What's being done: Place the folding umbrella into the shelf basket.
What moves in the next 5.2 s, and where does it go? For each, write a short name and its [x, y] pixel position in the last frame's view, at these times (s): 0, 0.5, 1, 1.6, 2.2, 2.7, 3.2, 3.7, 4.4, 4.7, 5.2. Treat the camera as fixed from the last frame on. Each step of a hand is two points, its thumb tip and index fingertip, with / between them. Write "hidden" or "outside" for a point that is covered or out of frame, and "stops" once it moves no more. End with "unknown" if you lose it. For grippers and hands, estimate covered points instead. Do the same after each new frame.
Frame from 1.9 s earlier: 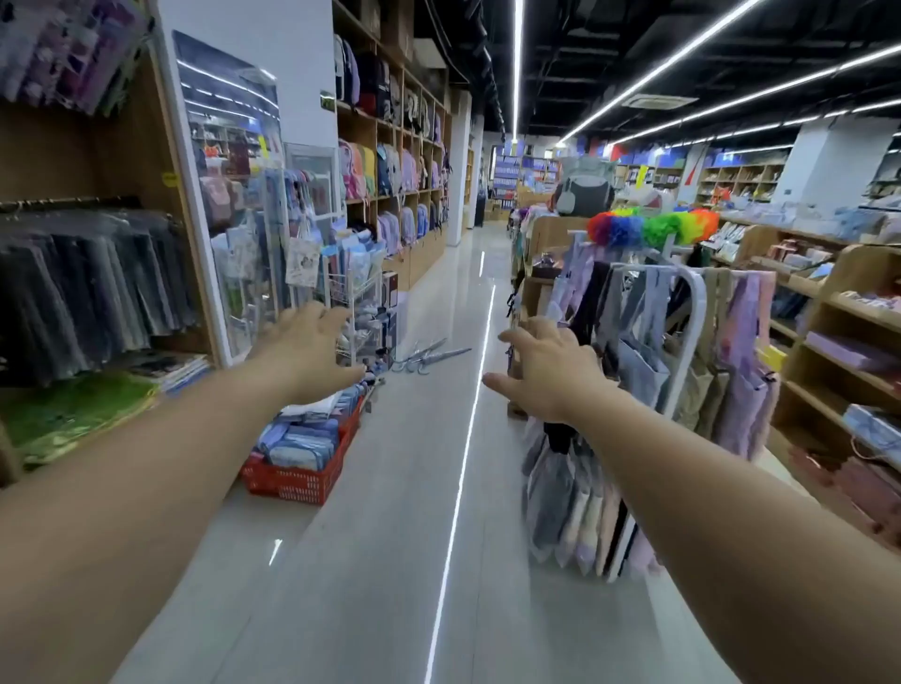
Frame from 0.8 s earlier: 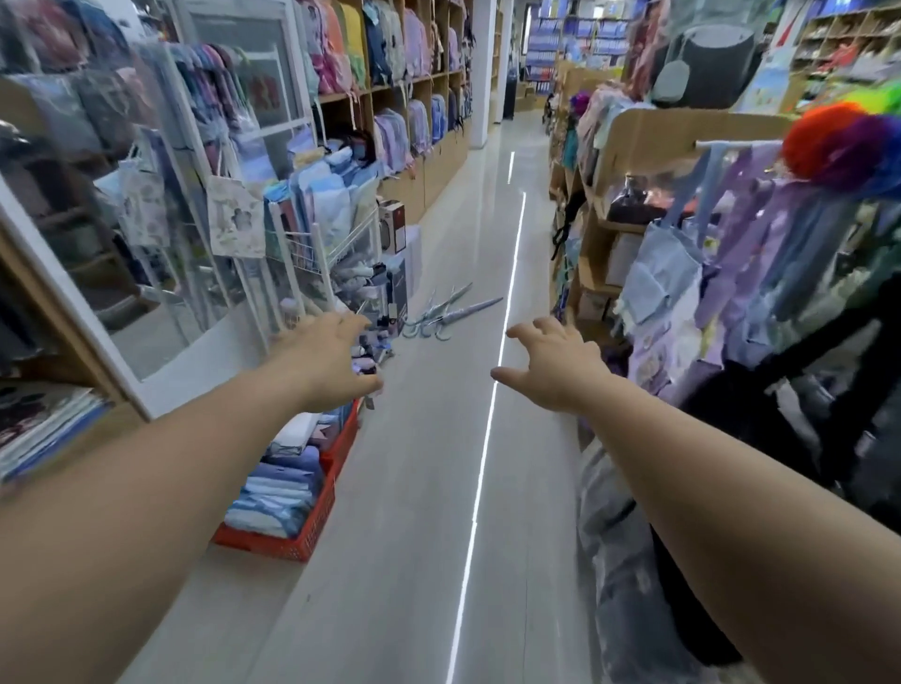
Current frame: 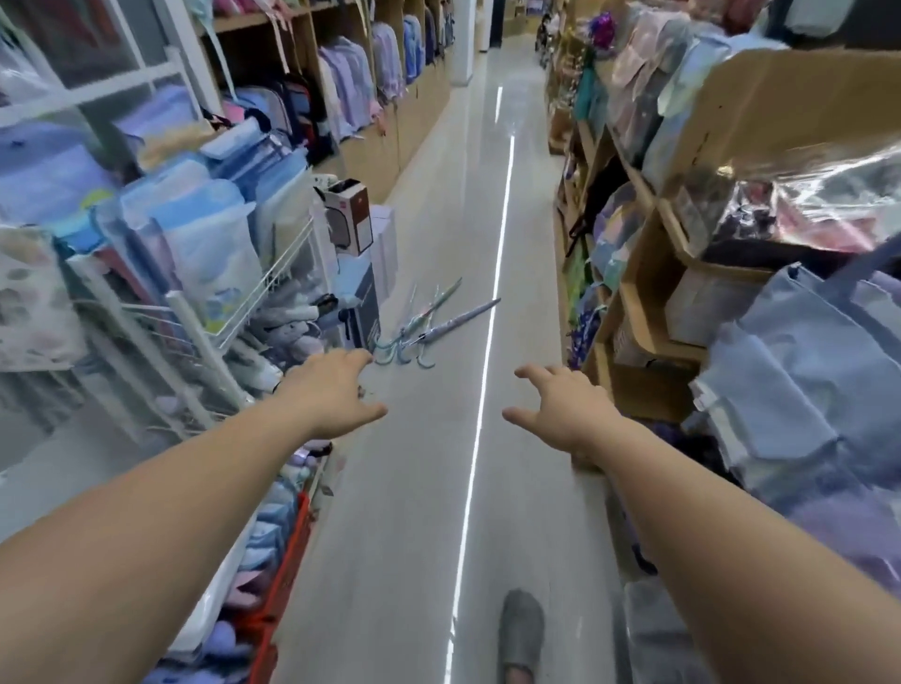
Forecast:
navy floral folding umbrella: hidden hidden hidden [266, 340] [266, 340] [266, 340] [266, 340] [269, 340] [272, 314] [293, 289] [297, 311]
white folding umbrella with yellow bear print: hidden hidden hidden [290, 312] [290, 312] [290, 312] [290, 312] [270, 316] [286, 297] [308, 291] [303, 292]
left hand: [391, 409]/[372, 361] [388, 315]/[359, 300] [345, 285]/[319, 286] [329, 324]/[301, 336] [303, 371]/[274, 370] [293, 364]/[267, 366] [279, 359]/[255, 358] [283, 345]/[257, 341] [278, 324]/[255, 310] [296, 302]/[280, 288] [284, 299]/[260, 303]
right hand: [503, 409]/[517, 368] [457, 293]/[458, 278] [391, 259]/[387, 253] [339, 295]/[324, 297] [298, 355]/[275, 348] [292, 355]/[272, 351] [281, 354]/[260, 341] [282, 338]/[254, 331] [299, 295]/[281, 296] [326, 291]/[310, 284] [320, 293]/[318, 289]

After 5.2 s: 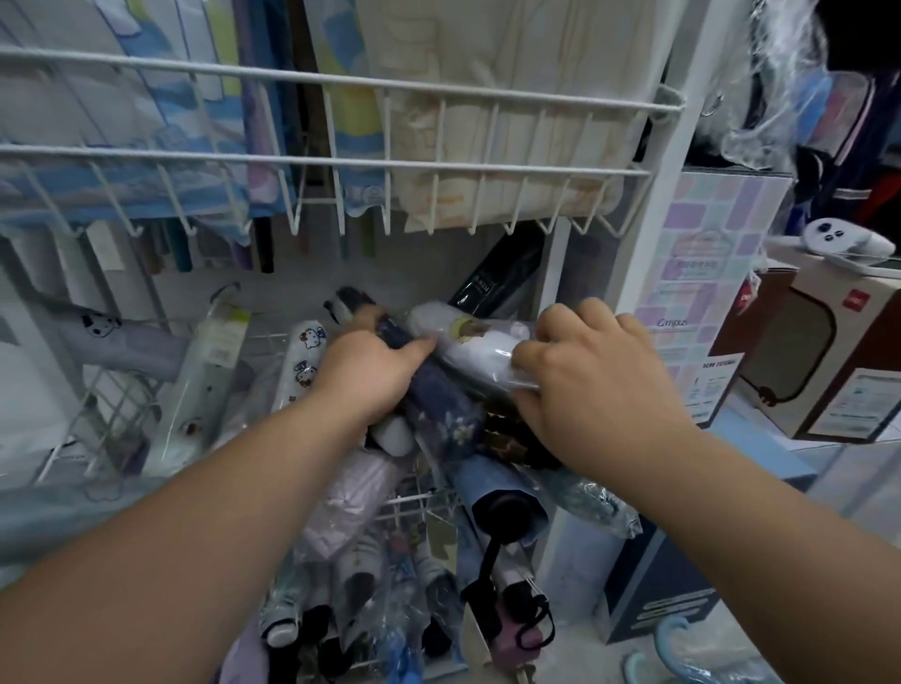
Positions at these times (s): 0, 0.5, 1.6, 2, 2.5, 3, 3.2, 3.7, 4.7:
navy floral folding umbrella: [422, 378] [401, 398] stops
white folding umbrella with yellow bear print: [496, 353] [432, 337] [535, 357] stops
grey-green folding umbrella with flower print: [70, 515] [70, 515] outside [157, 381] [205, 338] [292, 325] [285, 356] [214, 356] [176, 296]
pale grey folding umbrella with white handle: [251, 406] [251, 406] [251, 406] [251, 406] [251, 406] [251, 406] [251, 406] [200, 496] [259, 425]
left hand: [428, 327]/[387, 303] [311, 400]/[321, 381] [14, 536]/outside [160, 433]/[127, 385] [202, 366]/[182, 318] [277, 353]/[270, 300] [269, 388]/[272, 332] [198, 372]/[188, 311] [162, 313]/[135, 253]
right hand: [520, 387]/[532, 375] [435, 349]/[429, 333] [161, 527]/[193, 480] [176, 452]/[192, 399] [250, 380]/[270, 337] [403, 364]/[411, 315] [400, 370]/[406, 313] [215, 487]/[178, 466] [300, 489]/[256, 501]

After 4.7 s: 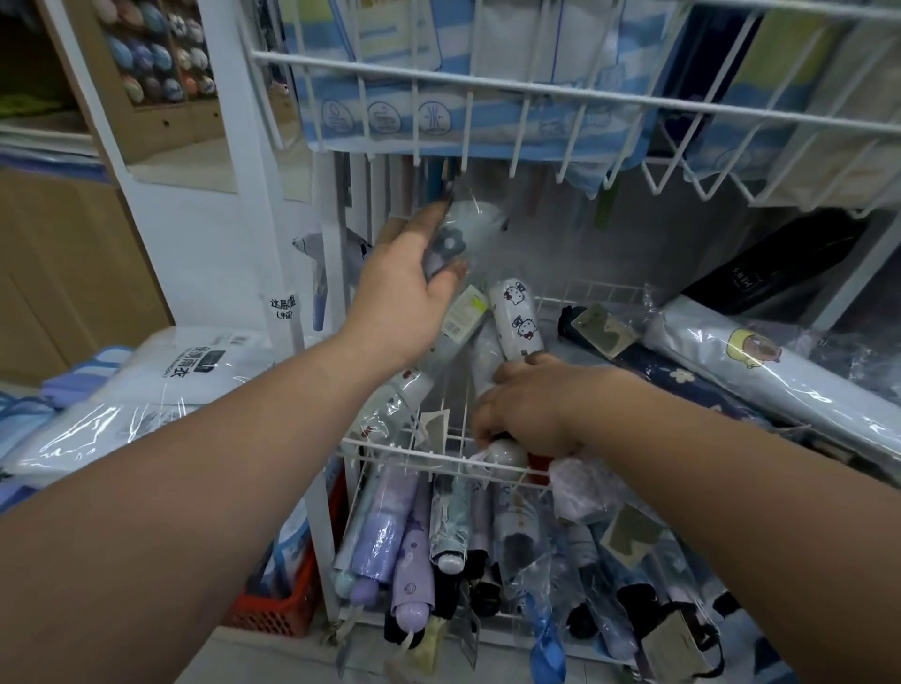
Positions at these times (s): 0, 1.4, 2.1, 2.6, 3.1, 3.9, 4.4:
grey-green folding umbrella with flower print: [458, 240] [541, 343] [540, 286] stops
pale green folding umbrella with yellow label: [422, 369] [437, 354] [419, 377] [411, 381] [420, 365] [428, 378] [395, 362]
lavender folding umbrella with panda print: [352, 261] [352, 261] [352, 261] [365, 268] [401, 210] [492, 336] [484, 341]
pale grey folding umbrella with white handle: [489, 374] [491, 398] stops
left hand: [458, 254]/[445, 195] [426, 395]/[411, 343] [411, 407]/[418, 342] [400, 403]/[418, 351] [404, 404]/[418, 352] [422, 387]/[445, 336] [395, 382]/[406, 348]
right hand: [516, 443]/[472, 442] [528, 370]/[526, 339] [452, 339]/[438, 330] [386, 315]/[399, 279] [394, 234]/[419, 220] [474, 312]/[476, 279] [471, 314]/[471, 288]

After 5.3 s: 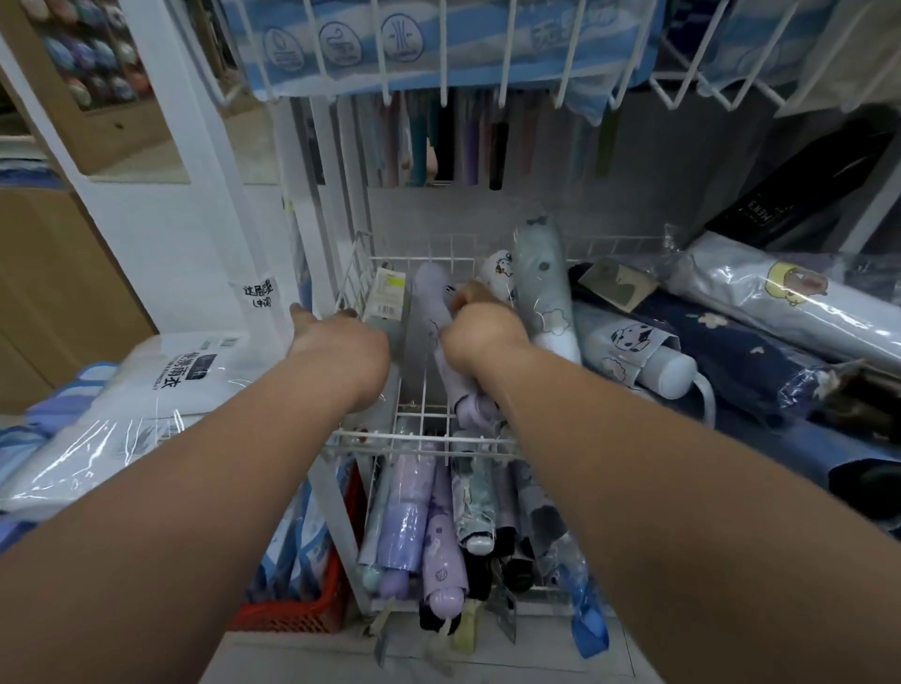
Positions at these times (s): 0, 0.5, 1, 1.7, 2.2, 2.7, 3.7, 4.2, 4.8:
white folding umbrella with yellow bear print: [802, 296] [802, 296] [802, 296] [802, 296] [802, 296] [802, 296] [802, 296] [744, 282] [831, 319]
grey-green folding umbrella with flower print: [543, 293] [543, 293] [552, 326] [522, 270] [395, 342] [403, 331] [386, 308] [401, 346] [401, 346]
pale green folding umbrella with yellow label: [380, 346] [389, 350] [406, 324] [406, 324] hidden hidden hidden hidden hidden
lavender folding umbrella with panda print: [448, 346] [429, 364] [459, 357] stops
left hand: [347, 373]/[368, 356] [381, 364]/[383, 354] [548, 319]/[535, 268] [525, 293]/[490, 220] [395, 337]/[395, 287] [379, 377]/[387, 316] [378, 352]/[389, 318] [643, 324]/[642, 278] [787, 314]/[790, 266]
right hand: [449, 334]/[455, 306] [447, 374]/[435, 358] [551, 321]/[560, 285] [532, 281]/[526, 205] [411, 341]/[418, 289] [388, 365]/[413, 307] [413, 352]/[398, 300] [752, 299]/[751, 273] [875, 361]/[849, 282]

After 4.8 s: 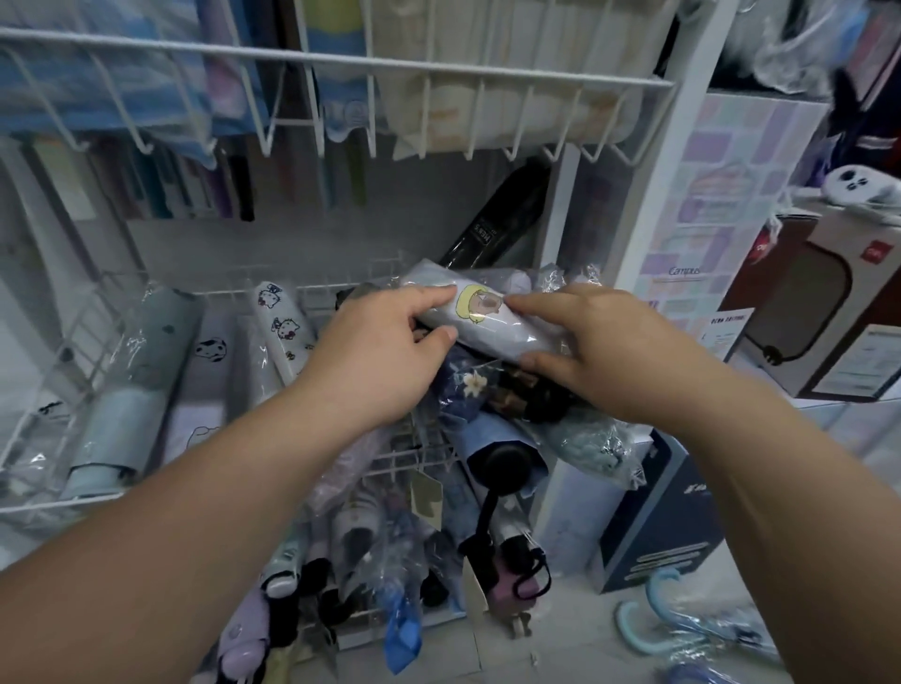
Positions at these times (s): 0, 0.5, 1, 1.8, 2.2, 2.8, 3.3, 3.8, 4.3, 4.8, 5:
white folding umbrella with yellow bear print: [500, 322] [485, 286] [144, 366] [114, 384] [118, 367] [112, 349] stops
white and red Hello Kitty folding umbrella: [286, 331] [286, 331] [286, 331] [286, 331] [286, 331] [284, 375] [292, 371] [293, 371] [273, 376] [281, 384] [266, 382]
pale grey folding umbrella with white handle: [122, 373] [122, 373] [122, 373] [122, 373] [122, 373] [178, 428] [234, 417] [214, 414] [163, 413] [153, 401] [145, 399]
grey-blue folding umbrella with panda print and loop: [369, 368] [369, 368] [369, 368] [369, 368] [369, 368] [369, 368] [369, 368] [369, 368] [369, 368] [350, 361] [343, 359]
left hand: [452, 323]/[458, 281] [404, 274]/[405, 212] [156, 340]/[143, 289] [77, 404]/[106, 381] [142, 402]/[166, 373] [260, 382]/[265, 343] [276, 409]/[276, 359] [269, 412]/[272, 356] [244, 419]/[265, 395] [239, 414]/[245, 384] [226, 404]/[235, 376]
right hand: [521, 355]/[505, 291] [471, 271]/[459, 208] [178, 320]/[208, 291] [136, 415]/[164, 356] [152, 408]/[165, 347] [304, 381]/[295, 350] [341, 372]/[274, 334] [348, 368]/[278, 341] [280, 363]/[254, 326] [251, 363]/[245, 319] [250, 351]/[239, 309]

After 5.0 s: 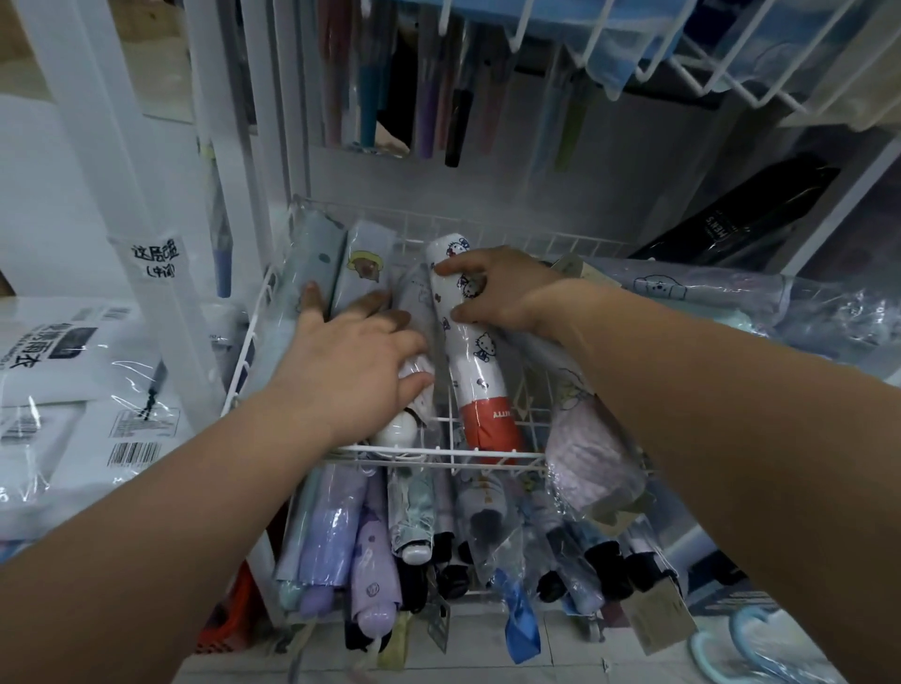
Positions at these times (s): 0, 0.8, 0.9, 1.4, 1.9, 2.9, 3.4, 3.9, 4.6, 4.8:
navy floral folding umbrella: [609, 290] [609, 290] [609, 290] [609, 290] [609, 290] [609, 290] [609, 290] [609, 290] [616, 364] [565, 304]
white and red Hello Kitty folding umbrella: [473, 350] [492, 354] [496, 353] [487, 350] [490, 355] [484, 376] stops
pale grey folding umbrella with white handle: [411, 353] [443, 386] [443, 386] [443, 386] [443, 386] [443, 386] [443, 386] [443, 386] hidden hidden
grey-blue folding umbrella with panda print and loop: [584, 344] [554, 320] [558, 320] [632, 319] [644, 290] [570, 309] [404, 337] [431, 332] [470, 314] [470, 314]
left hand: [439, 367]/[430, 335] [509, 373]/[503, 323] [514, 390]/[504, 320] [508, 402]/[501, 322] [507, 404]/[505, 322] [443, 356]/[421, 313] [368, 348]/[376, 293] [422, 378]/[419, 308] [567, 345]/[562, 308] [544, 312]/[545, 257]
right hand: [449, 312]/[434, 263] [534, 370]/[541, 320] [541, 353]/[533, 317] [560, 306]/[554, 283] [578, 275]/[570, 231] [518, 292]/[506, 253] [388, 327]/[425, 294] [505, 336]/[512, 315] [596, 343]/[582, 303] [562, 287]/[557, 239]

